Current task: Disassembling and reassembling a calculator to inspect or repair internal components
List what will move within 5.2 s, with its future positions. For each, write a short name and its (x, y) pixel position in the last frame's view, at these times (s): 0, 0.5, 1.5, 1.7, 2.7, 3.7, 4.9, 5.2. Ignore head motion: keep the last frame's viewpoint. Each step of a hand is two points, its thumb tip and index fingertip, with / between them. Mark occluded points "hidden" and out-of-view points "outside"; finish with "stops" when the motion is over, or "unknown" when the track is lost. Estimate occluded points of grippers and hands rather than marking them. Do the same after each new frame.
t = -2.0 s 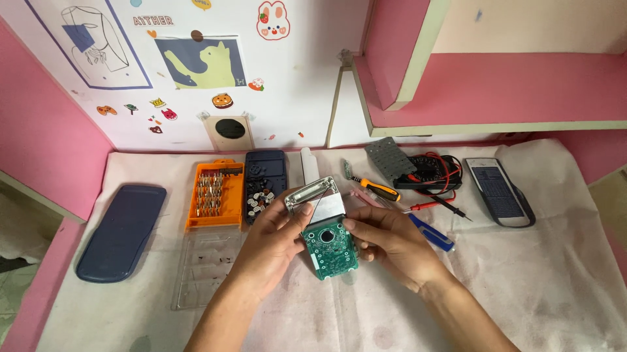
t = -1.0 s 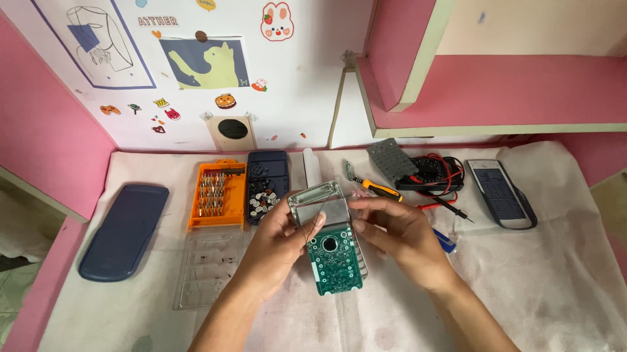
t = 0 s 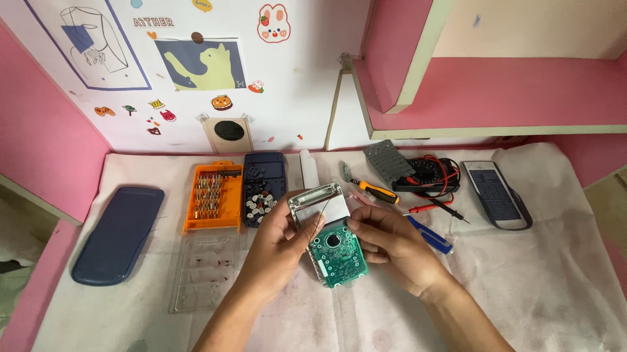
silver calculator front housing: (325, 229) (323, 231) (332, 240) (331, 240) (316, 229) stops
left hand: (321, 219)/(322, 197) (323, 224)/(321, 200) (335, 233)/(332, 211) (334, 232)/(332, 210) (312, 209)/(310, 196) (296, 202)/(309, 189) (301, 206)/(303, 190) (306, 212)/(305, 191)
right hand: (350, 227)/(353, 229) (352, 224)/(356, 226) (357, 215)/(357, 225) (360, 214)/(358, 219) (338, 232)/(345, 234) (341, 224)/(348, 235) (336, 229)/(346, 247) (337, 232)/(338, 237)

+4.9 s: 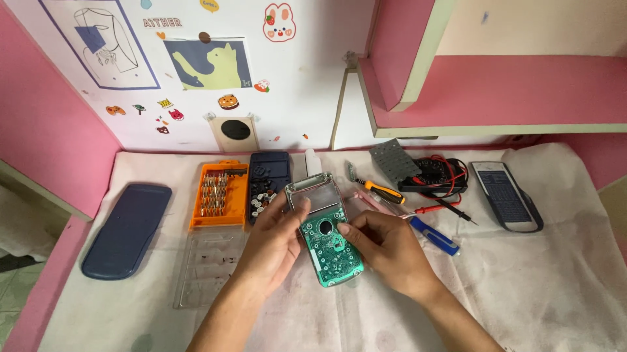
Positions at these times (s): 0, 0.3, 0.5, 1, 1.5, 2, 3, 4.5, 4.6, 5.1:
silver calculator front housing: (324, 229) (324, 226) (320, 222) (331, 211) (330, 204) (331, 200) (321, 180) (338, 201) (338, 203) (337, 207)
green circuit board with display: (331, 241) (330, 237) (326, 231) (335, 218) (332, 214) (333, 211) hidden hidden hidden hidden
left hand: (305, 204)/(308, 188) (310, 210)/(310, 189) (296, 197)/(309, 188) (328, 228)/(300, 190) (322, 228)/(301, 185) (315, 220)/(305, 182) (324, 215)/(337, 195) (317, 208)/(336, 206) (316, 206)/(334, 206) (312, 203)/(335, 204)
right hand: (340, 228)/(350, 246) (341, 231)/(342, 236) (334, 241)/(334, 241) (342, 226)/(340, 231) (346, 225)/(339, 225) (350, 223)/(339, 224) (329, 238)/(330, 209) (360, 214)/(353, 221) stops

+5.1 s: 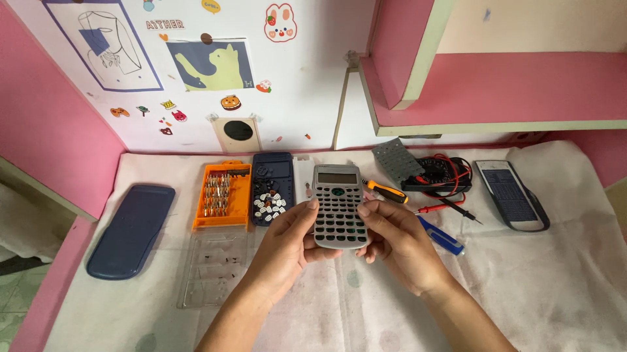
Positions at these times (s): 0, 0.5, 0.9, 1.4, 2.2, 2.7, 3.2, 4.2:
silver calculator front housing: (339, 206) (339, 190) (331, 184) (303, 211) (311, 226) (317, 244) (306, 273) (304, 298)
green circuit board with display: hidden hidden (336, 194) (305, 222) (315, 215) (376, 194) (392, 200) (387, 209)
left hand: (314, 203)/(337, 204) (339, 222)/(342, 203) (291, 194)/(293, 183) (268, 184)/(328, 190) (279, 188)/(334, 200) (302, 197)/(343, 216) (322, 230)/(340, 244) (328, 271)/(321, 240)
right hand: (361, 210)/(355, 224) (340, 244)/(340, 201) (354, 226)/(347, 193) (324, 264)/(333, 223) (353, 243)/(340, 227) (414, 199)/(420, 175) (420, 180)/(413, 168) (413, 195)/(422, 208)

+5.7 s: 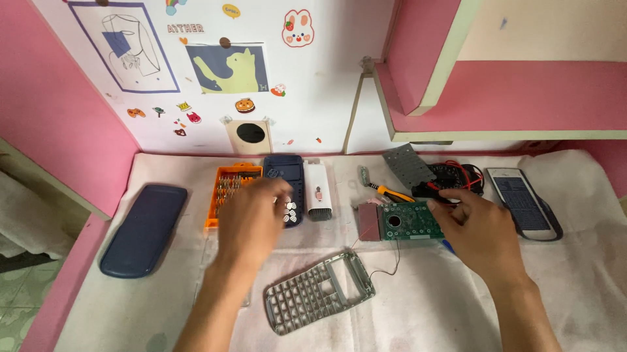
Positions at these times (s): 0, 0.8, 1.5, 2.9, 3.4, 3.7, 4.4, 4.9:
silver calculator front housing: (318, 291) (318, 291) (318, 291) (351, 292) (326, 287) (327, 282) (324, 259) (337, 243)
orange screwdriver bit case with clear lid: (229, 191) (229, 191) (229, 191) (238, 210) (248, 227) stops
left hand: (282, 206)/(292, 204) (272, 170)/(270, 171) (325, 239)/(319, 220) (228, 288)/(219, 287) (264, 301)/(252, 291) (332, 284)/(310, 237) (318, 228)/(348, 251) (346, 276)/(349, 224)
right hand: (433, 204)/(438, 200) (432, 203)/(434, 194) (334, 240)/(331, 226) (366, 319)/(348, 269) (344, 313)/(328, 262) (341, 308)/(326, 257) (346, 275)/(353, 240) (415, 201)/(397, 188)

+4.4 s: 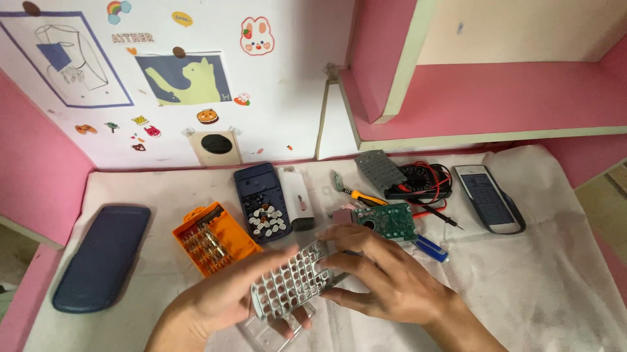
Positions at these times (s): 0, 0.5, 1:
silver calculator front housing: (299, 278) (311, 258) (327, 272)
left hand: (290, 247)/(323, 266) (321, 295)/(323, 237) (324, 266)/(324, 263)
right hand: (321, 294)/(325, 258) (385, 212)/(367, 200) (373, 219)/(372, 206)

